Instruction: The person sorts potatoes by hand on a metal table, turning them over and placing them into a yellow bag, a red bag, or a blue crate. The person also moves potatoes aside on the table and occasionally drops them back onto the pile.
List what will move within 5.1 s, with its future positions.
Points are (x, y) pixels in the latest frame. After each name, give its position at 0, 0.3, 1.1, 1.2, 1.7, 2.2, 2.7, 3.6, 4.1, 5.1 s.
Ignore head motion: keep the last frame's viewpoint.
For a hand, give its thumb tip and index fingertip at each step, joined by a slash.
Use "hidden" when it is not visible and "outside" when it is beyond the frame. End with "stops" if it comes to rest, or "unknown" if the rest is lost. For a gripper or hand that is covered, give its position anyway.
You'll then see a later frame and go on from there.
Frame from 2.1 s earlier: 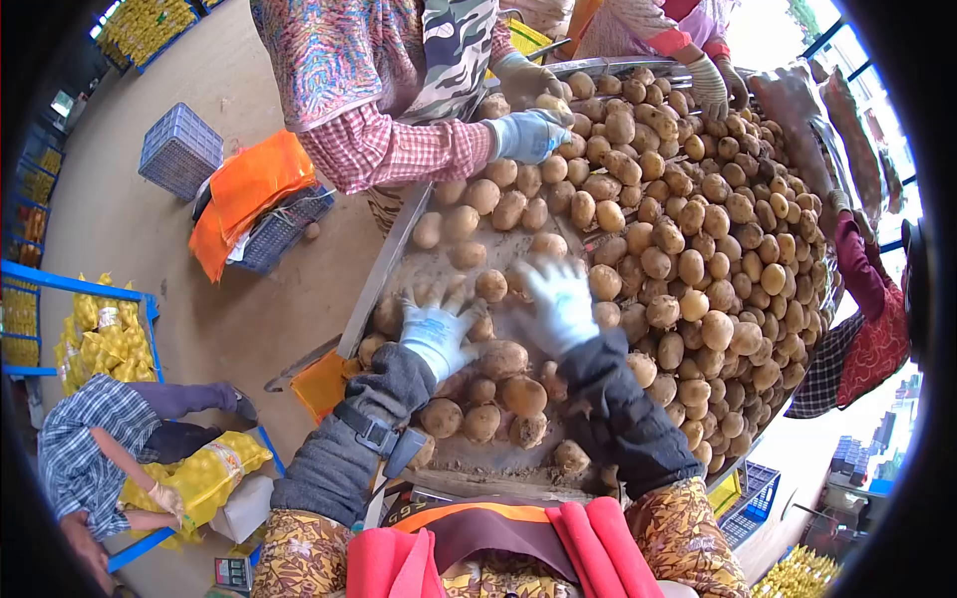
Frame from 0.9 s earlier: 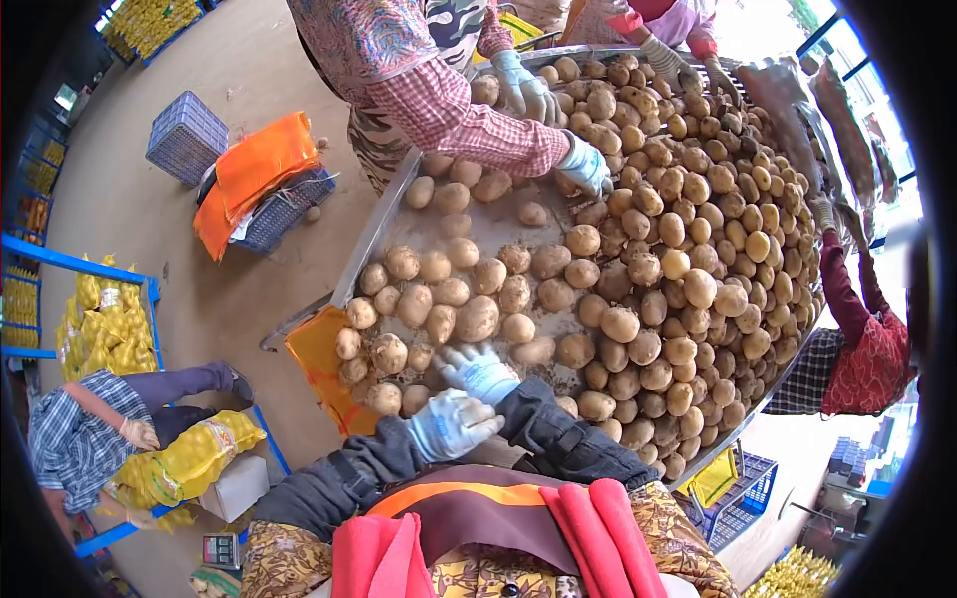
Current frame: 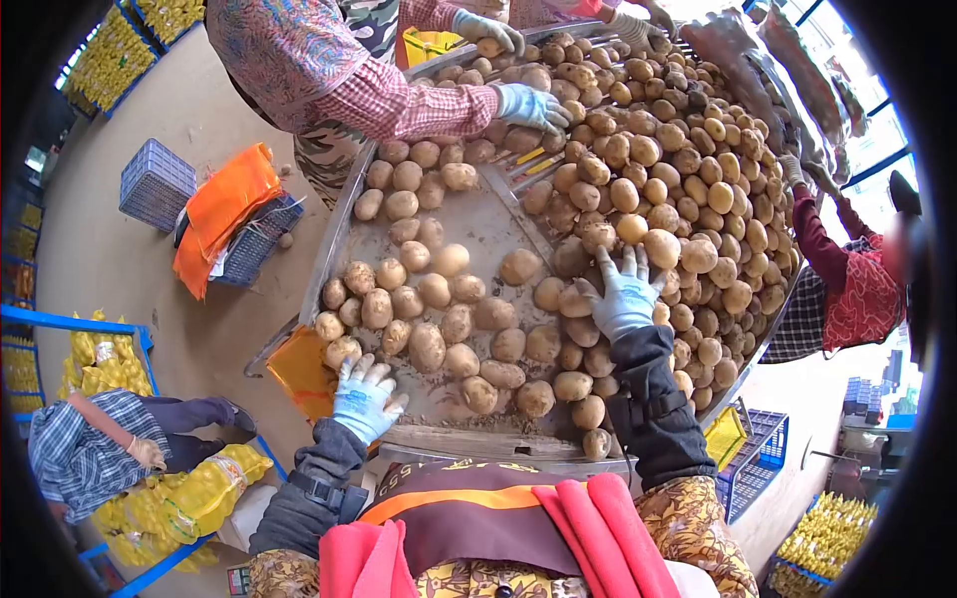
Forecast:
large pale potato: hidden hidden hidden hidden hidden hidden hidden (416, 174) (403, 219) (474, 419)
left hand: (402, 401)/(392, 383) (507, 402)/(508, 354) (424, 302)/(418, 287) (446, 271)/(438, 241) (436, 378)/(437, 334) (393, 400)/(376, 363) (377, 360)/(359, 330) (418, 204)/(423, 174) (375, 200)/(401, 205) (445, 396)/(453, 394)
right hand: (585, 283)/(605, 251) (546, 362)/(550, 311) (459, 382)/(456, 351) (458, 398)/(447, 366) (525, 384)/(546, 333) (491, 365)/(499, 345) (400, 256)/(407, 236) (454, 242)/(449, 196) (473, 365)/(481, 332) (470, 457)/(463, 393)

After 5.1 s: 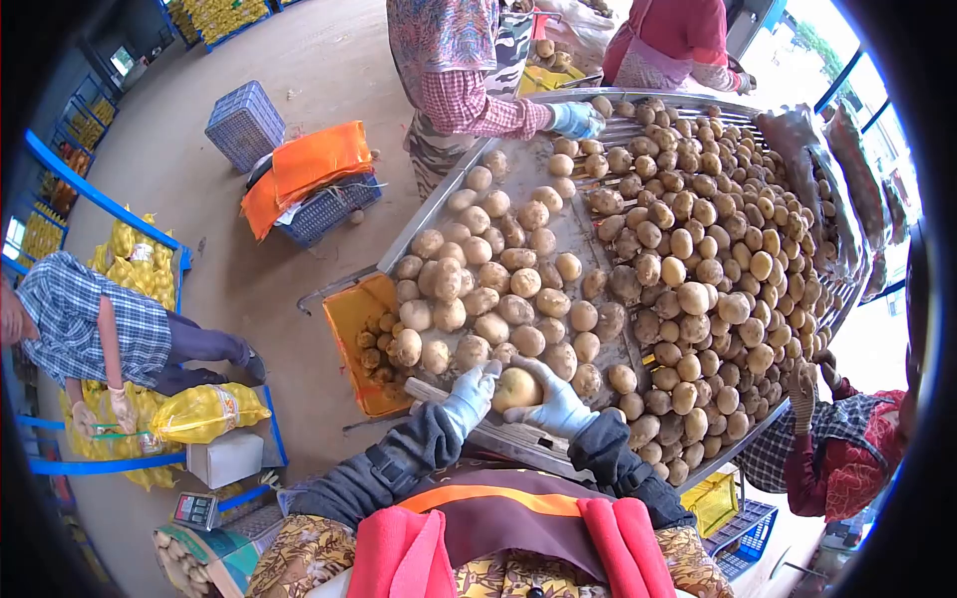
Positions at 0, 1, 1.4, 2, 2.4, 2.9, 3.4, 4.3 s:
large pale potato: (516, 390) (388, 305) (384, 320) hidden hidden hidden hidden hidden
left hand: (495, 364)/(499, 369) (375, 289)/(399, 297) (357, 300)/(394, 304) (499, 333)/(490, 302) (403, 325)/(403, 289) (474, 219)/(468, 192) (470, 280)/(476, 262) (480, 373)/(485, 327)
right hand: (507, 419)/(516, 360) (474, 340)/(477, 291) (434, 347)/(429, 312) (492, 387)/(498, 331) (464, 351)/(456, 316) (500, 218)/(514, 203) (476, 194)/(474, 177) (503, 367)/(495, 324)

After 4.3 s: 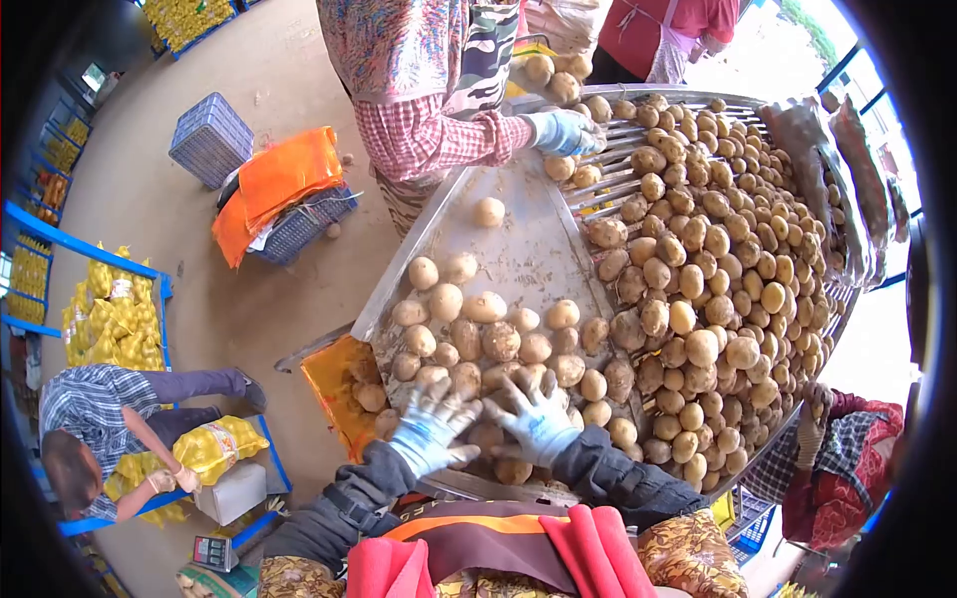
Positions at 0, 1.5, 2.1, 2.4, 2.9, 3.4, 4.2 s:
round tan potato: hidden (540, 446) (572, 474) (563, 473) (484, 442) hidden hidden
oval brown potato: hidden hidden hidden hidden (612, 553) (612, 553) (582, 532)
left hand: (473, 453)/(476, 405) (518, 433)/(551, 422) (577, 496)/(571, 439) (566, 493)/(558, 447) (492, 455)/(487, 424) (423, 409)/(427, 384) (510, 421)/(539, 431)
right hand: (498, 448)/(487, 403) (552, 440)/(557, 429) (602, 433)/(591, 431) (581, 481)/(569, 443) (617, 442)/(625, 425) (565, 459)/(574, 425) (565, 463)/(570, 419)

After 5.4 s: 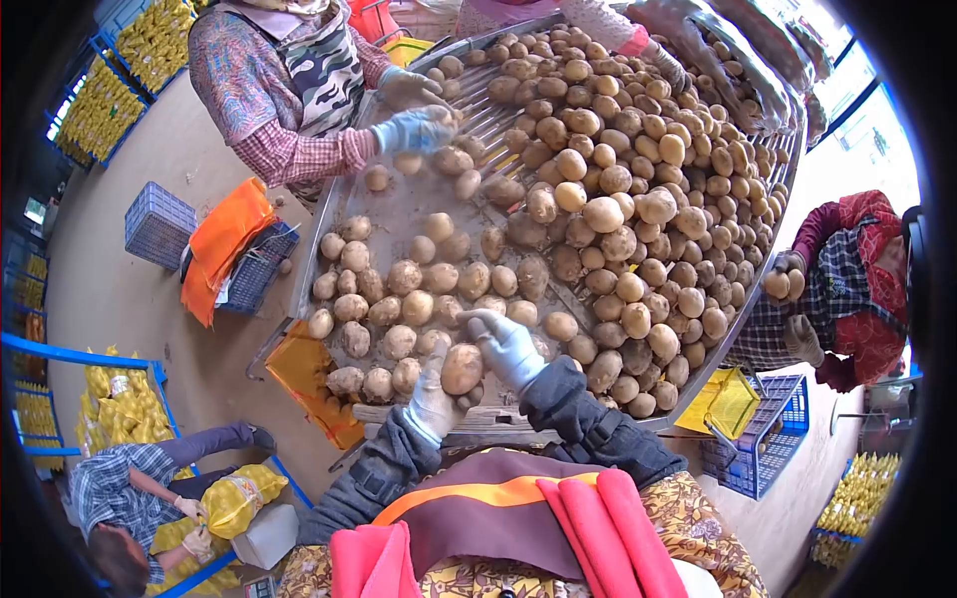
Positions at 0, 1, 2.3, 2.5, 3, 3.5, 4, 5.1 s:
oval brown potato: (462, 369) (753, 397) hidden hidden hidden hidden hidden hidden
large tan potato: hidden hidden (473, 316) (473, 316) (467, 332) (492, 353) (510, 368) (483, 369)
left hand: (437, 340)/(475, 353) (584, 356)/(583, 369) (462, 397)/(464, 361) (412, 369)/(427, 341) (466, 372)/(428, 313) (517, 373)/(487, 313) (531, 377)/(524, 345) (455, 333)/(493, 321)
right hand: (469, 323)/(461, 315) (659, 402)/(693, 364) (513, 364)/(523, 312) (482, 349)/(476, 308) (484, 312)/(454, 322) (530, 336)/(491, 328) (542, 342)/(509, 334) (486, 393)/(495, 332)

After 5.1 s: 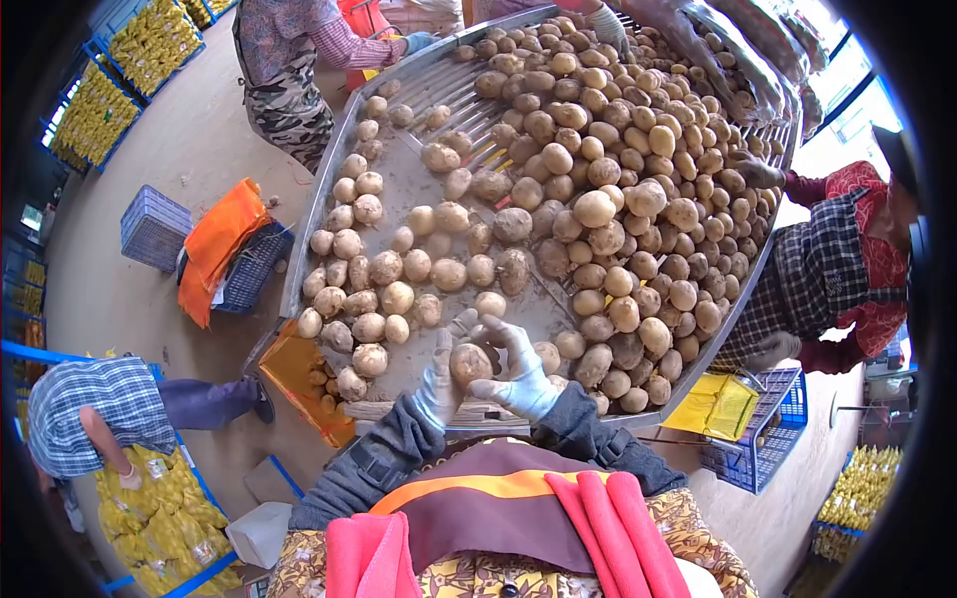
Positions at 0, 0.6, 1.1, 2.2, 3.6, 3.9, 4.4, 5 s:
large tan potato: (470, 365) (475, 373) (487, 397) (480, 385) (560, 379) (580, 393) (677, 423) hidden
left hand: (438, 330)/(478, 317) (452, 328)/(486, 321) (492, 348)/(510, 355) (487, 338)/(524, 368) (577, 356)/(575, 346) (588, 361)/(574, 365) (581, 353)/(582, 359) (538, 395)/(557, 363)
right hand: (470, 389)/(478, 328) (496, 342)/(490, 324) (477, 304)/(476, 297) (524, 327)/(517, 314) (612, 363)/(556, 380) (630, 387)/(590, 379) (710, 422)/(692, 410) (619, 314)/(646, 283)

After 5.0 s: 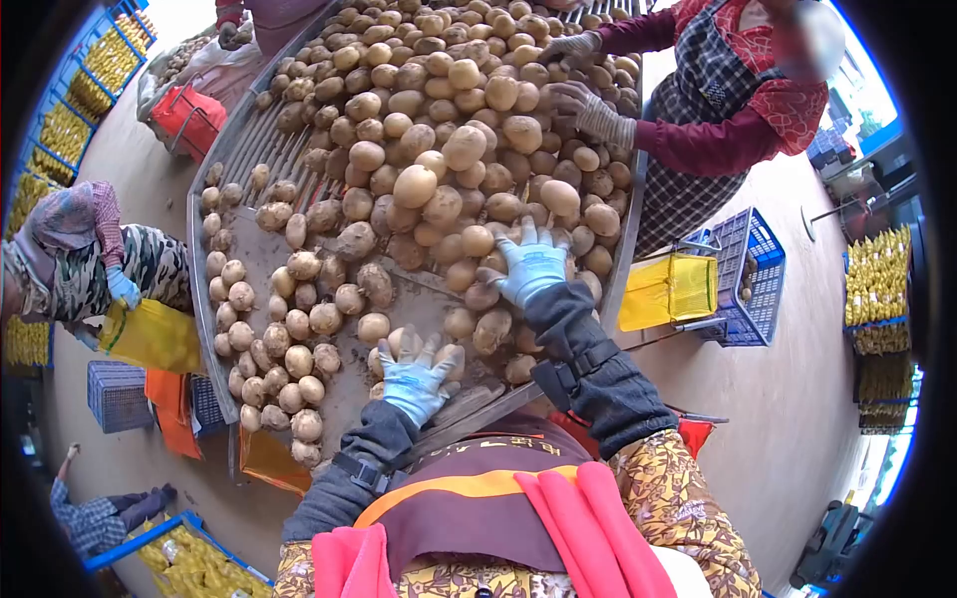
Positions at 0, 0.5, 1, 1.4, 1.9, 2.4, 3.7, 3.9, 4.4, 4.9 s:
smooth tan potato: hidden hidden (424, 324) (405, 330) (397, 344) (388, 360) (365, 337) (365, 337) hidden hidden
large muddy potato: hidden (417, 397) (417, 397) (417, 397) (417, 397) (417, 397) (407, 390) (402, 398) (354, 387) (367, 384)
left hand: (455, 388)/(456, 350) (355, 363)/(334, 327) (339, 403)/(330, 368) (333, 407)/(330, 387) (301, 393)/(326, 378) (308, 381)/(339, 369) (383, 410)/(390, 388) (369, 403)/(365, 384) (321, 366)/(374, 353) (342, 369)/(357, 353)
right hand: (489, 273)/(503, 227) (451, 348)/(462, 287) (425, 352)/(411, 317) (370, 348)/(390, 325) (345, 337)/(341, 326) (378, 323)/(343, 351) (464, 399)/(433, 359) (432, 380)/(424, 328) (360, 412)/(357, 353) (360, 421)/(369, 342)

